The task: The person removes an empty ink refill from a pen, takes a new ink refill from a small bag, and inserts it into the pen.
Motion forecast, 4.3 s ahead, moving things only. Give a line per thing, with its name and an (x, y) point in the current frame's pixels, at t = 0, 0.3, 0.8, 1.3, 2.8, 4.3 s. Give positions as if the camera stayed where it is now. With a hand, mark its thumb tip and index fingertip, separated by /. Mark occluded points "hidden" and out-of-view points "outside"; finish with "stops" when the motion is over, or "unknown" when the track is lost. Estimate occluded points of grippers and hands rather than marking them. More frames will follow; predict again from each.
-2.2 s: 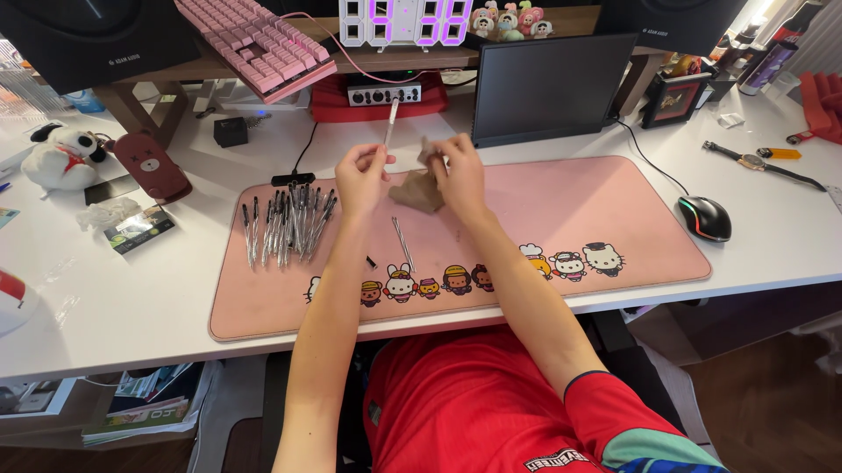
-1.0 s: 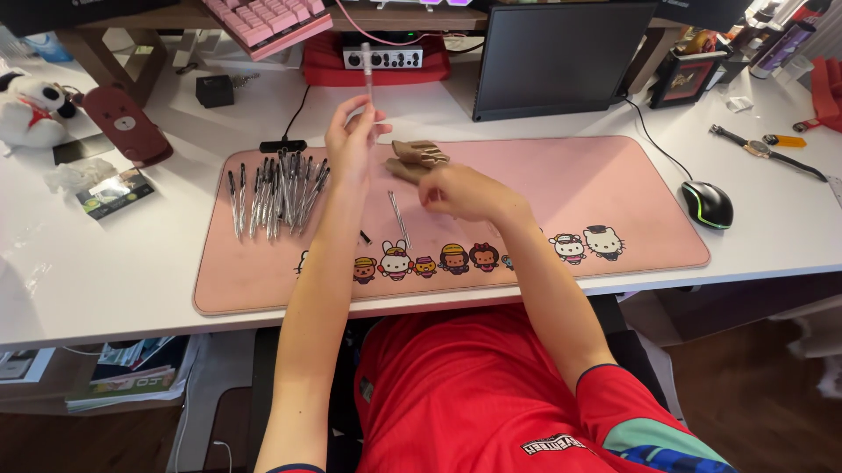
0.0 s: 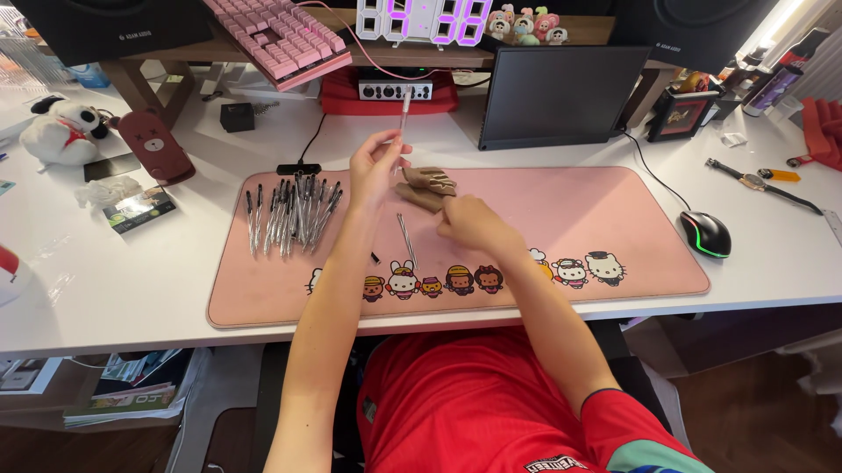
clear pen barrel: (403, 120) (418, 126) (443, 149) (448, 155) (437, 214) (439, 238)
thin whitish ink refill: (408, 239) (408, 239) (408, 239) (408, 239) (408, 239) (417, 224)
left hand: (401, 138)/(399, 130) (411, 146)/(414, 139) (429, 162)/(435, 158) (433, 166)/(440, 164) (411, 160)/(405, 168) (397, 145)/(396, 157)
right hand: (442, 229)/(453, 227) (438, 163)/(434, 153) (481, 130)/(482, 124) (478, 133)/(478, 128) (430, 184)/(424, 173) (408, 202)/(415, 201)

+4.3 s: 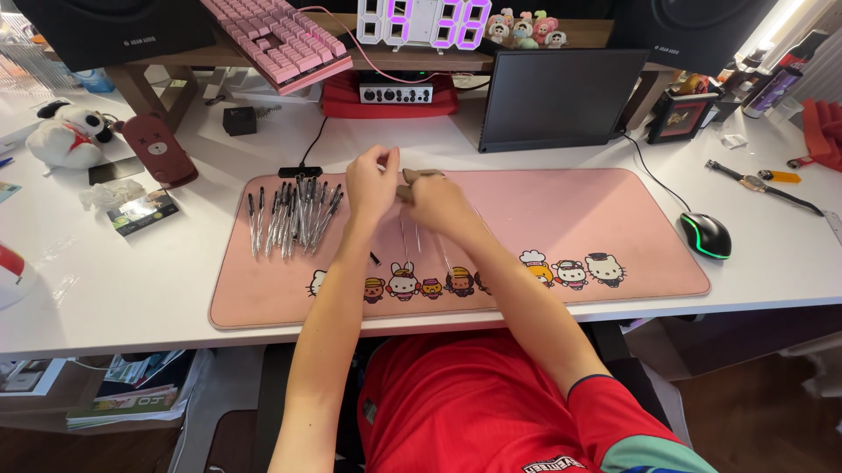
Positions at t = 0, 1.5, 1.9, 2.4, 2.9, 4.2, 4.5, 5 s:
brown cloth pouch: (416, 181) (430, 177) (431, 175) (431, 174) (434, 174) (445, 172) (445, 173) (433, 178)
thin whitish ink refill: (417, 229) (402, 137) (422, 143) (431, 146) (436, 150) (438, 157) (438, 158) (429, 144)
left hand: (397, 150)/(396, 162) (406, 157)/(411, 159) (421, 165)/(419, 163) (427, 167)/(426, 167) (431, 171)/(428, 171) (431, 172)/(432, 174) (427, 166)/(429, 172) (421, 158)/(421, 163)
right hand: (408, 207)/(416, 205) (449, 140)/(449, 140) (433, 145)/(431, 146) (427, 149)/(423, 158) (439, 143)/(436, 155) (450, 137)/(447, 152) (459, 133)/(458, 147) (437, 142)/(436, 154)

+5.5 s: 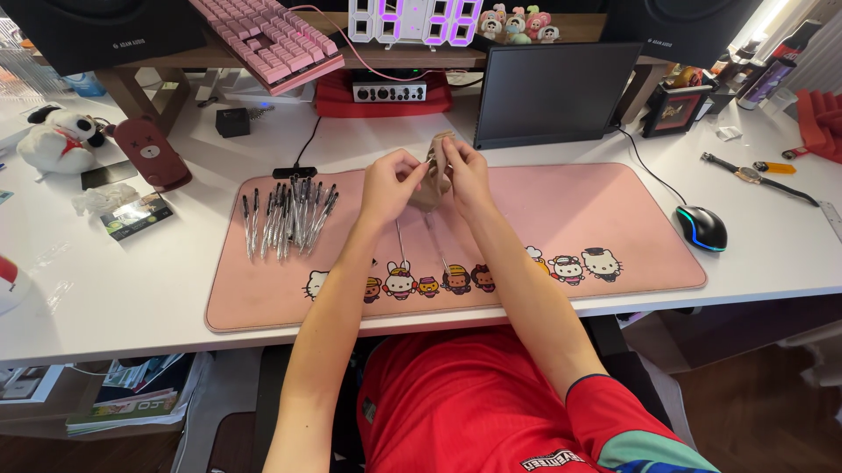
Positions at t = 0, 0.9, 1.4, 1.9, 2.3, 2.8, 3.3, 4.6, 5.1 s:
brown cloth pouch: (434, 173) (431, 177) (426, 178) (424, 179) (426, 179) (424, 178) (433, 174) (436, 172) (413, 188)
thin whitish ink refill: (429, 158) (420, 173) (406, 154) (415, 171) (423, 166) (423, 159) (427, 170) (430, 165) (415, 142)
left hand: (425, 168)/(424, 171) (432, 167)/(435, 156) (407, 145)/(413, 151) (424, 158)/(424, 170) (426, 164)/(423, 170) (424, 171)/(421, 164) (426, 174)/(427, 168) (422, 176)/(425, 171) (411, 158)/(410, 155)
right hand: (443, 138)/(439, 150) (446, 141)/(437, 148) (440, 139)/(433, 148) (420, 150)/(415, 156) (431, 147)/(426, 155) (422, 150)/(420, 158) (442, 137)/(441, 152) (451, 132)/(449, 144) (417, 168)/(416, 150)

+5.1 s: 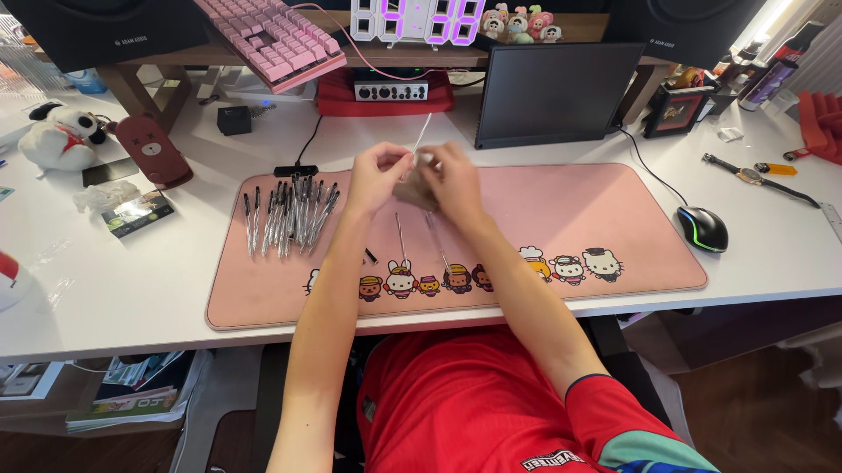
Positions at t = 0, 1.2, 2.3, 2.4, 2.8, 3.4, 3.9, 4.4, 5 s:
clear pen barrel: (437, 240) (437, 240) (419, 216) (421, 211) (416, 204) (416, 200) (407, 192) (420, 216) (386, 173)
thin whitish ink refill: (417, 142) (468, 140) (465, 149) (465, 147) (462, 145) (454, 147) (411, 182) (420, 213) hidden
left hand: (413, 158)/(412, 154) (447, 212)/(422, 224) (433, 183)/(429, 181) (435, 180)/(430, 171) (433, 179)/(439, 172) (433, 177)/(439, 171) (422, 162)/(420, 154) (431, 191)/(432, 172) (389, 141)/(389, 145)
right hand: (419, 167)/(418, 150) (470, 136)/(481, 127) (481, 132)/(491, 123) (479, 130)/(489, 121) (476, 128)/(487, 117) (467, 132)/(477, 118) (428, 145)/(422, 145) (468, 198)/(474, 197) (391, 241)/(397, 238)

